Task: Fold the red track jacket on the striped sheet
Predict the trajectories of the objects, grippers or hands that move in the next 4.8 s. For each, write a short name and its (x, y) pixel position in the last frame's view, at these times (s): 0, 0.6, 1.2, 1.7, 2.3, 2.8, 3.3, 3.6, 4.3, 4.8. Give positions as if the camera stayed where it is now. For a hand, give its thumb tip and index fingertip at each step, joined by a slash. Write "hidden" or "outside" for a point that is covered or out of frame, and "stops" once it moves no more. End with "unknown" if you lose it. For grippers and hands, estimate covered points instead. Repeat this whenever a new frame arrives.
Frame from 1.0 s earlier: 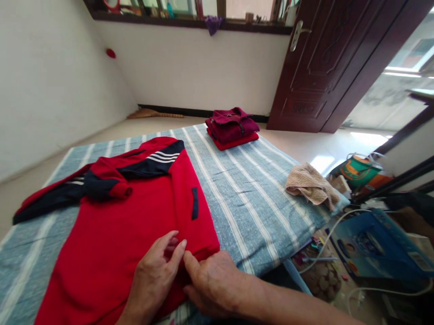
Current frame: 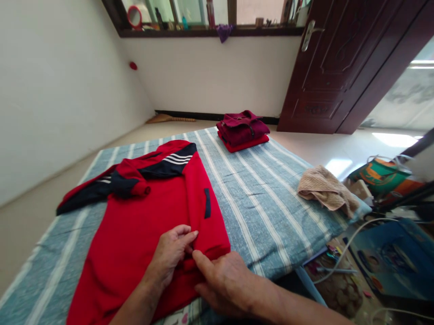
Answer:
left hand: (201, 231)/(195, 237) (196, 234)/(191, 241) (194, 236)/(191, 228) (209, 242)/(191, 223) (210, 256)/(198, 231) (212, 256)/(202, 230) (216, 258)/(200, 234) (220, 258)/(202, 231) (221, 253)/(207, 232) (221, 260)/(208, 236)
right hand: (197, 292)/(195, 257) (223, 280)/(216, 258) (232, 273)/(225, 252) (232, 273)/(229, 252) (233, 268)/(223, 265) (234, 270)/(233, 271) (236, 268)/(234, 276) (239, 269)/(234, 278) (242, 274)/(236, 283) (242, 273)/(233, 281)

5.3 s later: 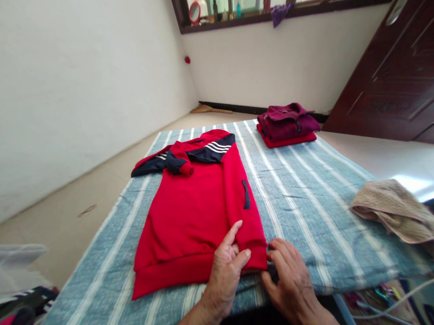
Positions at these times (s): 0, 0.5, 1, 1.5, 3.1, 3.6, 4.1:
red track jacket with navy white-striped sleeves: (197, 194) (195, 195) (194, 198) (194, 198) (192, 192) (191, 190) (188, 177)
left hand: (252, 249)/(239, 222) (250, 253)/(241, 225) (246, 258)/(242, 233) (232, 225)/(221, 211) (219, 191)/(216, 190) (217, 189)/(216, 187) (214, 193)/(213, 188)
right hand: (270, 266)/(266, 261) (268, 267)/(258, 253) (266, 268)/(252, 264) (264, 269)/(251, 265) unknown

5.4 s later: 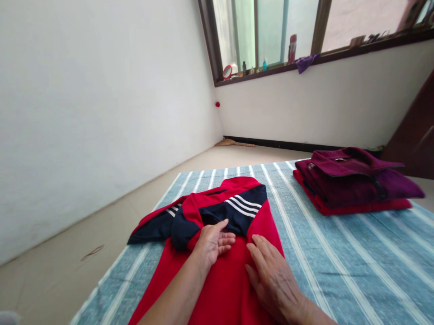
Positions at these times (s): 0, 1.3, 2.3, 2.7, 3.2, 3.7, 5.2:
red track jacket with navy white-striped sleeves: (210, 257) (215, 238) (214, 238) (215, 238) (216, 237) (216, 239) (216, 241)
left hand: (230, 222)/(230, 232) (264, 220)/(269, 217) (266, 224)/(265, 210) stops
right hand: (254, 266)/(247, 248) (235, 269)/(237, 241) unknown

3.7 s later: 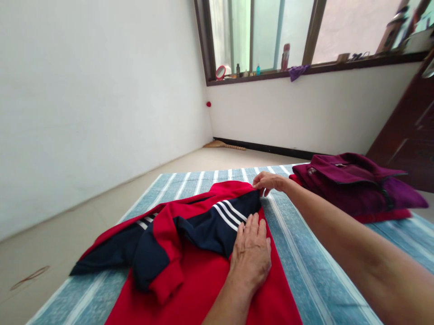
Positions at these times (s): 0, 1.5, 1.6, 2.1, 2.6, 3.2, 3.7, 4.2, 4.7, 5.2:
right hand: (252, 191)/(255, 190) (256, 192)/(254, 192) (256, 193)/(257, 193) (256, 199)/(255, 197) (250, 186)/(252, 186) (261, 194)/(256, 199) (262, 196)/(259, 202) (258, 186)/(253, 188) (253, 191)/(248, 187) (248, 188)/(250, 187)

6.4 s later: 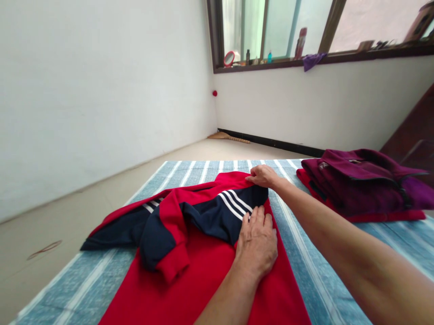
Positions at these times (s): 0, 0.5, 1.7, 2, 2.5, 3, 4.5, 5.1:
red track jacket with navy white-striped sleeves: (207, 251) (207, 252) (207, 252) (207, 251) (206, 248) (205, 248) (203, 243) (202, 239)
left hand: (274, 229)/(270, 215) (273, 229)/(270, 215) (274, 230)/(270, 215) (273, 231)/(271, 213) (271, 226)/(264, 208) (263, 219)/(258, 207) (234, 202)/(238, 199) (250, 205)/(251, 196)
right hand: (247, 178)/(253, 180) (258, 180)/(259, 178) (256, 180)/(258, 181) (252, 177)/(257, 180) (253, 184)/(260, 183) (257, 182)/(261, 179) (275, 186)/(268, 183) (263, 202)/(259, 202)

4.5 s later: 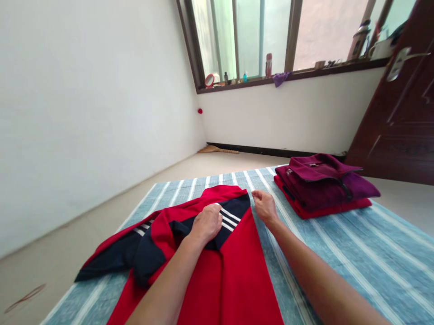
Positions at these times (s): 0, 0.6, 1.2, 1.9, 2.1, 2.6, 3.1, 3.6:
red track jacket with navy white-striped sleeves: (193, 258) (192, 254) (192, 253) (195, 254) (198, 256) (199, 254) stops
left hand: (219, 216)/(223, 212) (234, 216)/(235, 208) (244, 205)/(250, 201) (207, 205)/(208, 203) (198, 211)/(196, 209) (201, 218)/(209, 216) (225, 238)/(222, 242) (224, 192)/(221, 187)
right hand: (255, 196)/(249, 194) (246, 212)/(243, 213) (245, 222)/(248, 207) (232, 210)/(234, 195) (228, 209)/(235, 195) (236, 207)/(234, 192) (242, 206)/(235, 205) (242, 206)/(236, 208)

